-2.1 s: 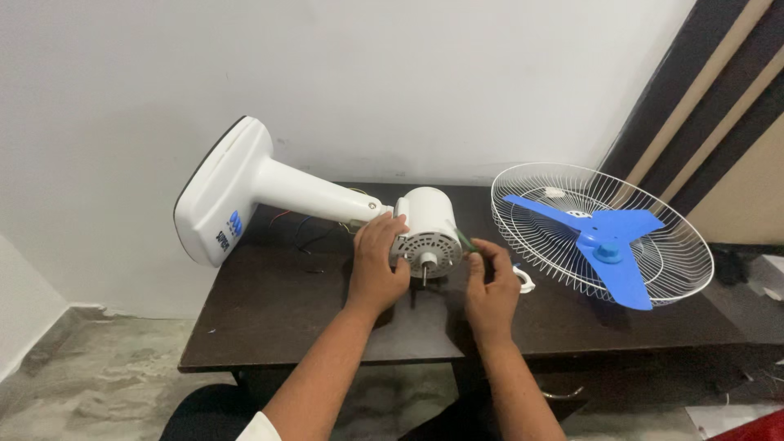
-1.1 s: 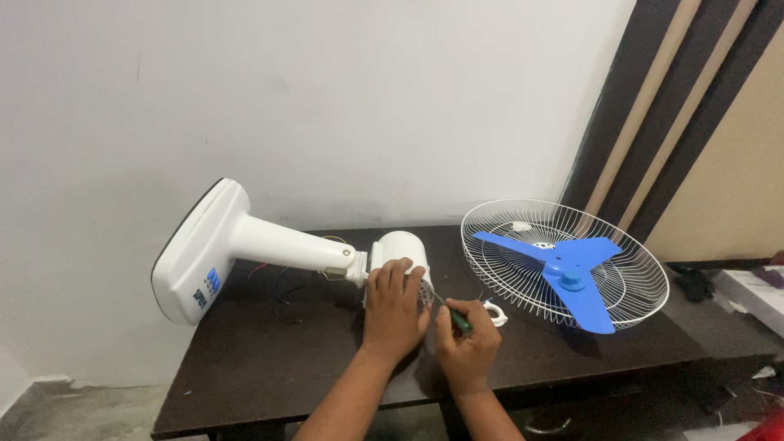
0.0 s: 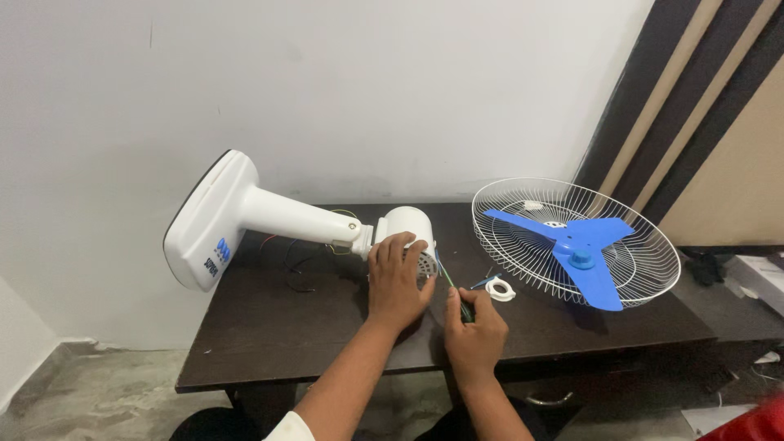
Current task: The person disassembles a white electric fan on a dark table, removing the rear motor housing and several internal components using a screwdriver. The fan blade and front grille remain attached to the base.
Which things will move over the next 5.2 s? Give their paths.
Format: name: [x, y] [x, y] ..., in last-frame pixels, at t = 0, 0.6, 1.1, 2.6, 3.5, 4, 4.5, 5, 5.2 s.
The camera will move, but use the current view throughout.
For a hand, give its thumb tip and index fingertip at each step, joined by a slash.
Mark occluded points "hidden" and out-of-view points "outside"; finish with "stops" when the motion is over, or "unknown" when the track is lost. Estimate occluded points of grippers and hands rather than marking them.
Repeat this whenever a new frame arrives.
white fan stand with motor: [288, 217] [285, 219] [303, 211] [307, 207] [314, 203] stops
green screwdriver: [456, 293] [450, 292] [458, 285] [459, 268] [454, 281] [448, 286] [454, 291] [457, 297] [456, 297]
round white perforated motor cover: [424, 266] [425, 263] [442, 257] [434, 263] [420, 262] stops
white vented motor housing: [405, 227] [404, 225] [416, 219] [419, 223] [426, 225] stops
left hand: [432, 278]/[425, 245] [432, 274]/[427, 242] [443, 268]/[444, 237] [423, 273]/[437, 245] [385, 266]/[378, 246] [387, 280]/[387, 259] [392, 272]/[392, 256] [394, 270]/[391, 264] [397, 270]/[392, 265]
right hand: [452, 291]/[460, 294] [450, 292]/[456, 299] [460, 287]/[461, 299] [472, 284]/[464, 271] [463, 290]/[462, 285] [455, 295]/[453, 290] [458, 295]/[463, 296] [452, 298]/[465, 297] [450, 299]/[463, 300]

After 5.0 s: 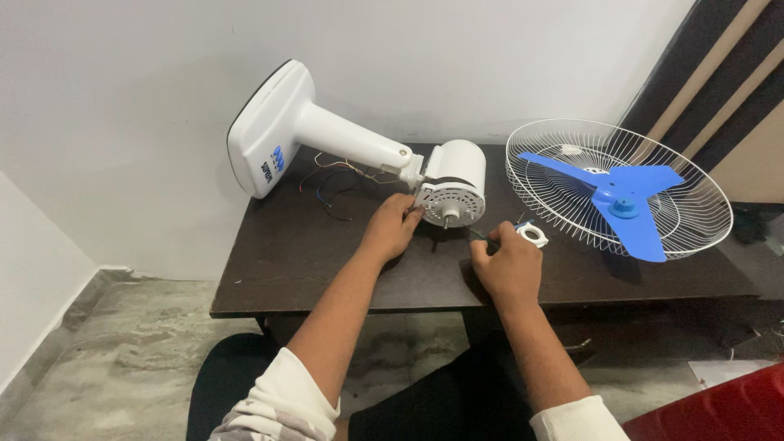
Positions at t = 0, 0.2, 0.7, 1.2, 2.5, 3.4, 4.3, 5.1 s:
green screwdriver: [485, 240] [484, 239] [472, 223] [478, 217] [485, 256] [491, 259] [548, 234] [547, 230]
round white perforated motor cover: [450, 206] [450, 205] [453, 195] [449, 193] [451, 198] [448, 206] [546, 168] [555, 197]
left hand: [420, 211]/[418, 205] [423, 211]/[418, 206] [426, 202]/[425, 197] [422, 201]/[423, 198] [429, 194]/[428, 197] [418, 182]/[422, 205] [412, 178]/[424, 209] [417, 183]/[414, 208]
right hand: [480, 241]/[494, 240] [478, 242]/[491, 243] [474, 239]/[487, 237] [486, 226]/[494, 223] [479, 203]/[484, 207] [472, 208]/[476, 215] [546, 200]/[547, 190] [565, 200]/[558, 201]

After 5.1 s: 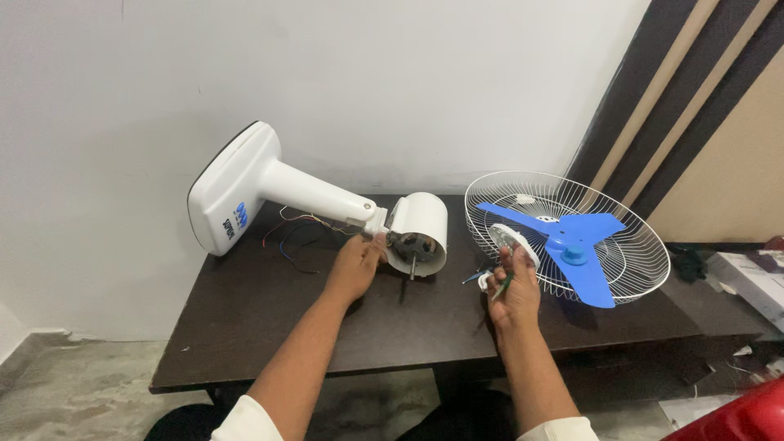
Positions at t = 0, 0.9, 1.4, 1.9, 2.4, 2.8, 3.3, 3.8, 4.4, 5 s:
white fan stand with motor: [305, 192] [305, 193] [302, 196] [301, 194] [282, 200] [268, 196] [235, 198] [238, 183] [277, 168] [314, 169]
green screwdriver: [505, 284] [456, 319] [446, 295] stops
white vented motor housing: [420, 220] [420, 220] [420, 220] [421, 222] [409, 213] [395, 213] [367, 229] [362, 243] [365, 259] [364, 275]
left hand: [381, 236]/[380, 259] [376, 240]/[345, 219] [347, 227]/[344, 217] [348, 217]/[354, 217] [357, 210]/[358, 209] [329, 204]/[337, 202] [278, 200]/[310, 211] [265, 195]/[300, 201] [280, 194]/[321, 202] [308, 193]/[344, 212]
right hand: [523, 249]/[517, 249] [456, 260]/[460, 259] [451, 240]/[462, 232] [407, 233]/[448, 228] [408, 238]/[443, 216] [397, 242]/[431, 222] [374, 256]/[419, 221] [416, 238]/[403, 229] [414, 268]/[407, 225] [398, 320]/[408, 229]

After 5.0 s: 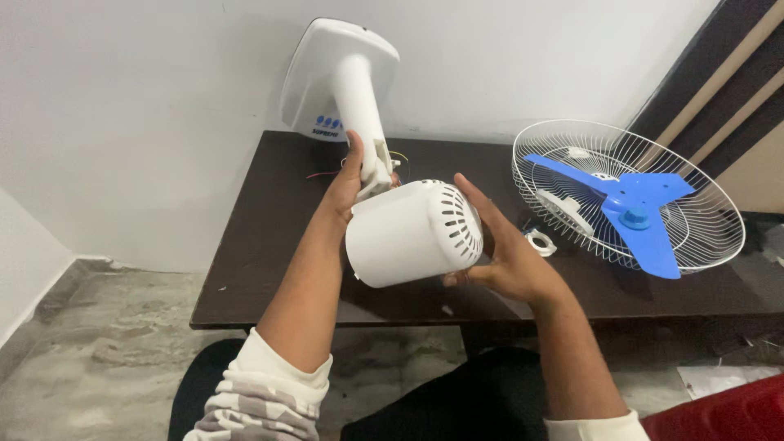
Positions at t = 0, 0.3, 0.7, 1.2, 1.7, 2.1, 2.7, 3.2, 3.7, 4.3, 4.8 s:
white fan stand with motor: [358, 104] [371, 118] [372, 120] [356, 109] [341, 117] [330, 122] [306, 133] [305, 135] [311, 137] [303, 127] [338, 113]
white vented motor housing: [413, 233] [411, 245] [411, 251] [475, 255] [651, 197] [622, 194] [623, 197] [627, 207] stops
left hand: [347, 133]/[384, 159] [359, 139]/[394, 169] [361, 141]/[400, 172] [353, 144]/[393, 164] [359, 145]/[391, 160] [358, 149]/[388, 163] [351, 150]/[373, 154] [351, 151]/[374, 155] [346, 142]/[376, 150] [352, 150]/[372, 156] [362, 149]/[391, 165]
right hand: [445, 285]/[461, 182] [439, 298]/[453, 194] [447, 306]/[444, 215] [500, 320]/[530, 217] [627, 226]/[721, 213] [589, 217]/[695, 190] [597, 216]/[691, 196] [601, 307]/[608, 300] outside [505, 291]/[514, 280] [522, 272]/[527, 268]

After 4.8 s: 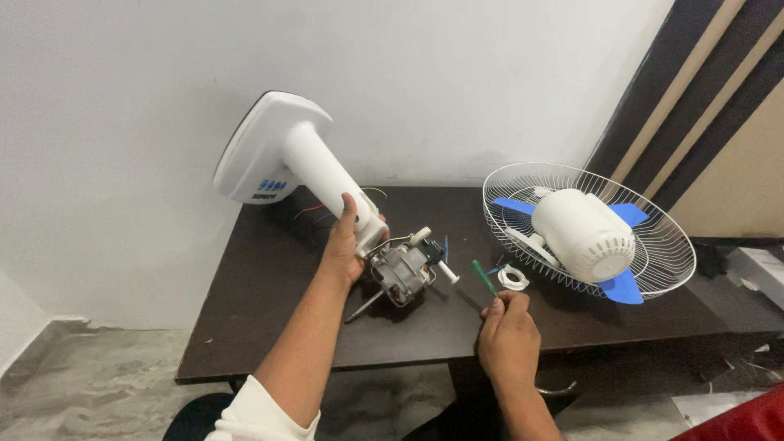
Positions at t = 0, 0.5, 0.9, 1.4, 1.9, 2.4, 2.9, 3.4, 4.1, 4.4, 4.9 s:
white fan stand with motor: [318, 168] [371, 178] [374, 178] [377, 183] [371, 193] [371, 187] [356, 184] [354, 200] [347, 199] stops
green screwdriver: [490, 284] [493, 284] [499, 304] [495, 306] [512, 282] [494, 295] [448, 267] [425, 260] [438, 273] [433, 276] [432, 278]
left hand: [343, 197]/[370, 210] [366, 200]/[395, 218] [375, 202]/[396, 219] [389, 210]/[391, 226] [388, 219]/[370, 228] [443, 289]/[432, 242] [406, 280]/[402, 244] [400, 273]/[396, 244] [401, 268]/[392, 228] [400, 267]/[393, 233] [399, 267]/[392, 247]
right hand: [498, 302]/[502, 298] [494, 310]/[482, 293] [488, 312]/[491, 292] [483, 324]/[481, 297] [482, 309]/[502, 274] [480, 288]/[491, 261] [460, 252]/[434, 253] [423, 267]/[423, 242] [433, 272]/[435, 261] [433, 275]/[433, 268] [430, 275]/[430, 270]

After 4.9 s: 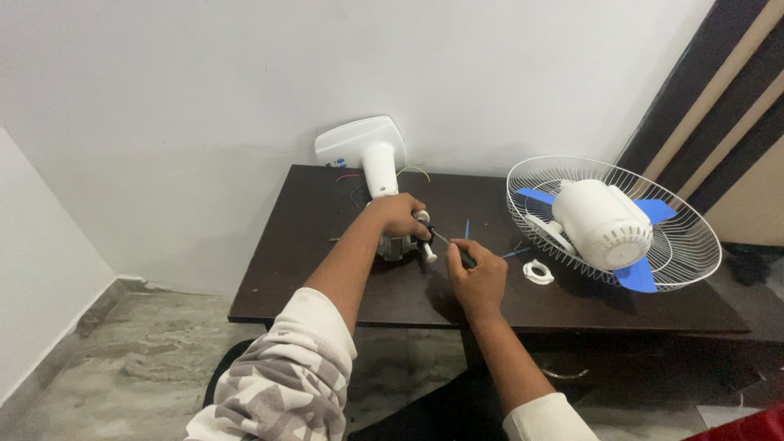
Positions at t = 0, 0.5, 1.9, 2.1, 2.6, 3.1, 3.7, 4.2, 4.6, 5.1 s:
right hand: [453, 244]/[453, 241] [440, 260]/[438, 255] [443, 252]/[452, 256] [441, 263]/[442, 257] [457, 245]/[460, 239] [450, 253]/[446, 245] [432, 237]/[438, 239] stops

